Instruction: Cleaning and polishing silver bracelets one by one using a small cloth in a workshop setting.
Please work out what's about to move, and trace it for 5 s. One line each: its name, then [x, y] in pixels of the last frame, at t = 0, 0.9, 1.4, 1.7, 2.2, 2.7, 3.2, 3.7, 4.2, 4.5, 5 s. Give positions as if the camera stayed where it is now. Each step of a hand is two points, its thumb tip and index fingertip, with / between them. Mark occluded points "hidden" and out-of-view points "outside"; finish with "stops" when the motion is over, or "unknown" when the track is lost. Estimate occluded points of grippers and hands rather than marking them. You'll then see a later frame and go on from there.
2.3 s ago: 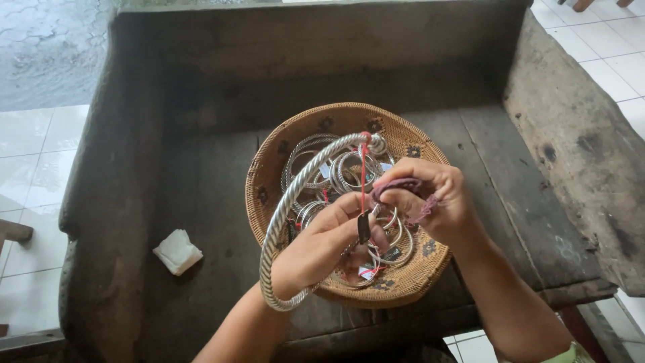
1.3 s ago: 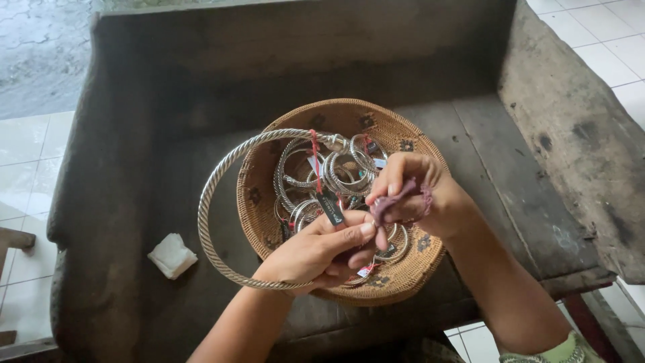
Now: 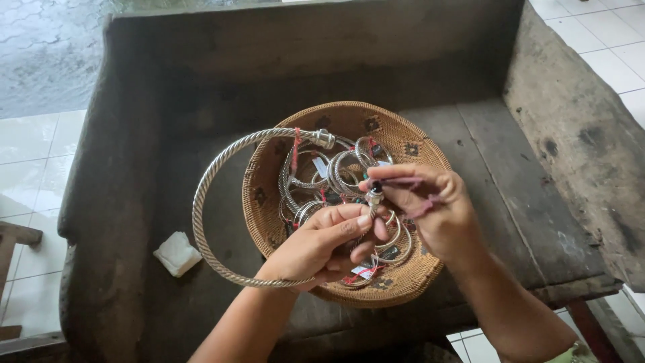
large twisted silver open bangle: [198, 220] [201, 222] [231, 245] [243, 265] [438, 348] [468, 360] [424, 331] [420, 345] [431, 362] [419, 343] [402, 333]
small purple polishing cloth: [411, 192] [388, 195] [390, 189] [413, 169] [377, 181] [385, 195] [376, 189] [371, 191] [366, 193] [369, 199] [392, 163]
left hand: [370, 217]/[385, 234] [369, 209]/[377, 228] [363, 202]/[375, 218] [343, 192]/[362, 203] [353, 201]/[367, 206] [357, 208]/[366, 205] [357, 208]/[364, 207] [360, 211]/[371, 215] [350, 196]/[368, 209] [351, 199]/[369, 211] [327, 185]/[348, 194]
right hand: [386, 192]/[374, 176] [370, 197]/[346, 193] [366, 185]/[360, 200] [411, 151]/[398, 141] [396, 193]/[376, 171] [372, 211]/[371, 187] [363, 210]/[365, 203] [368, 208]/[361, 200] [364, 202]/[362, 183] [372, 188]/[367, 181] [401, 151]/[392, 143]

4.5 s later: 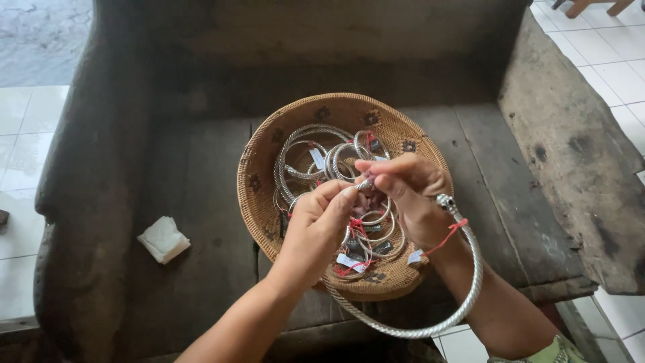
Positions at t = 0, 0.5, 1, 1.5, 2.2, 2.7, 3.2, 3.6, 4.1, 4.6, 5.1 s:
large twisted silver open bangle: [415, 334] [399, 324] [353, 265] [347, 133] [256, 141] [251, 124] [256, 121] [330, 161] [290, 134] [311, 135] [275, 109]
small purple polishing cloth: [371, 190] [394, 155] [391, 168] [401, 170] [380, 179] [380, 178] [384, 162] [393, 167] [391, 180] [389, 179] [389, 165]
left hand: [352, 188]/[369, 202] [329, 172]/[350, 183] [312, 158]/[329, 160] [387, 229]/[387, 158] [372, 194]/[377, 161] [356, 199]/[368, 176] [364, 200]/[375, 175] [367, 203]/[381, 179] [374, 213]/[384, 184] [365, 209]/[379, 189] [352, 202]/[369, 178]
right hand: [375, 178]/[370, 171] [403, 144]/[395, 135] [380, 181]/[378, 154] [412, 136]/[408, 130] [382, 155]/[375, 140] [380, 154]/[373, 142] [392, 160]/[369, 130] [372, 161]/[368, 159] [393, 159]/[377, 162] [391, 160]/[374, 162] [397, 158]/[375, 155]

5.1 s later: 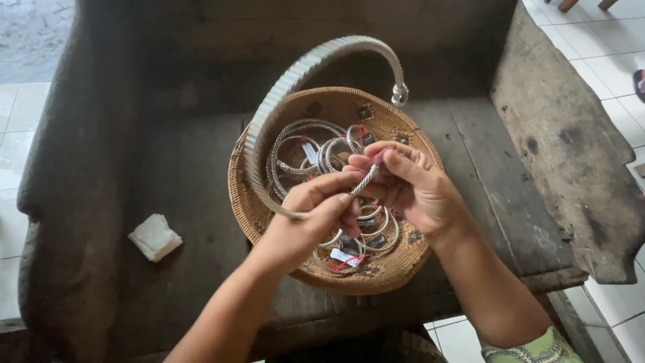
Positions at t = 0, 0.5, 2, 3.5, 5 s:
large twisted silver open bangle: [267, 106] [246, 100] [444, 236] [430, 316] [418, 303]
small purple polishing cloth: [383, 161] [390, 163] [402, 160] [381, 179] [384, 175]
left hand: [346, 199]/[363, 175] [352, 205]/[370, 181] [358, 203]/[368, 161] [351, 188]/[369, 204] [352, 188]/[369, 203]
right hand: [391, 155]/[369, 152] [399, 155]/[375, 154] [378, 158]/[369, 147] [366, 186]/[349, 166] [370, 181]/[364, 166]

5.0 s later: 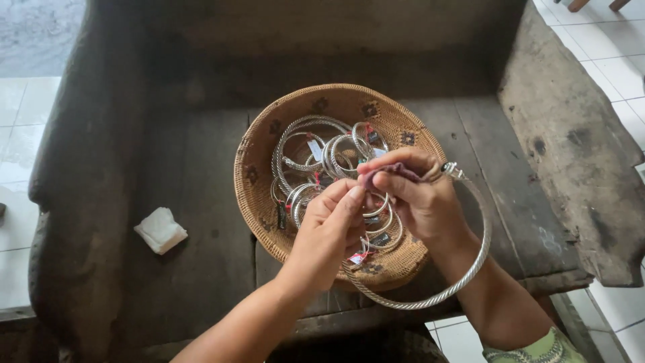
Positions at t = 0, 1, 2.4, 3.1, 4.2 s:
large twisted silver open bangle: [423, 304] [446, 356] [324, 156] [320, 163] [300, 169]
small purple polishing cloth: [391, 174] [416, 184] [390, 179] [406, 178] [396, 199]
left hand: [359, 187]/[375, 202] [374, 198]/[384, 219] [372, 203]/[379, 207] [378, 210]/[391, 190] [365, 205]/[373, 207]
right hand: [376, 180]/[371, 165] [395, 207]/[394, 192] [392, 180]/[384, 165] [390, 181]/[393, 185] [389, 180]/[387, 182]

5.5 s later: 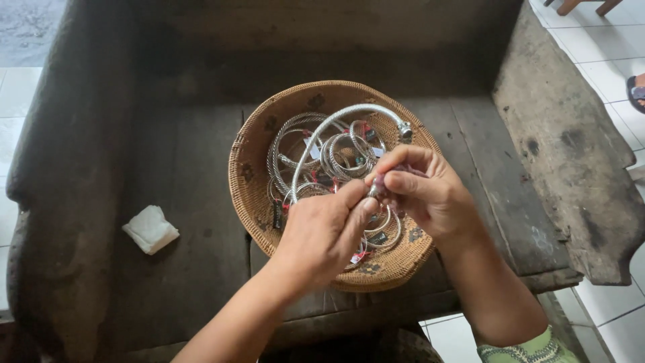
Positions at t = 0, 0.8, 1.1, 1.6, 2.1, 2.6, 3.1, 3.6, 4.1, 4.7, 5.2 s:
large twisted silver open bangle: [305, 153] [264, 117] [263, 109] [254, 109] [256, 111] [282, 109] [326, 151] [335, 172] [339, 225] [359, 189] [348, 216]
small purple polishing cloth: [397, 176] [410, 183] [400, 187] [390, 182] [385, 180] [412, 182] [385, 177] [425, 129] [422, 167] [440, 172] [437, 174]
left hand: [369, 202]/[369, 211] [362, 207]/[357, 217] [356, 204]/[355, 216] [343, 199]/[349, 210] [344, 198]/[350, 209] [369, 200]/[364, 210] [359, 191]/[360, 202] [308, 163]/[335, 181] [285, 143]/[315, 154] [322, 166]/[314, 119] [299, 144]/[309, 120]
right hand: [386, 179]/[381, 171] [377, 199]/[380, 179] [391, 189]/[390, 180] [389, 169]/[383, 162] [384, 177]/[380, 170] [380, 198]/[384, 184] [382, 179]/[376, 169] [419, 121]/[424, 106] [400, 147]/[403, 135] [436, 107]/[436, 113] [413, 125]/[414, 129]

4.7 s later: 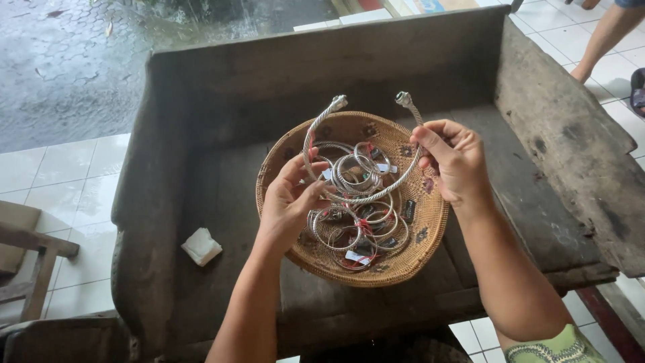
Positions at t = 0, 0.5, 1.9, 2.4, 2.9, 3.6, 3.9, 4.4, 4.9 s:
large twisted silver open bangle: [358, 201] [350, 224] [330, 180] [333, 181] [343, 167] [343, 180] [350, 184] stops
small purple polishing cloth: [428, 179] [426, 181] hidden hidden hidden [371, 156] [373, 158] [378, 161] [383, 154]
left hand: [323, 184]/[314, 148] [300, 168]/[308, 149] [329, 185]/[338, 187] [332, 191]/[345, 193] [343, 193]/[354, 199] [346, 197]/[351, 210] [347, 200]/[353, 210] stops
right hand: [414, 126]/[417, 130] [398, 143]/[401, 146] [333, 183]/[314, 171] [350, 156]/[334, 148] [330, 194]/[316, 182] [372, 141]/[353, 127] [356, 167]/[334, 152] [379, 148]/[361, 131] [390, 142]/[378, 125]

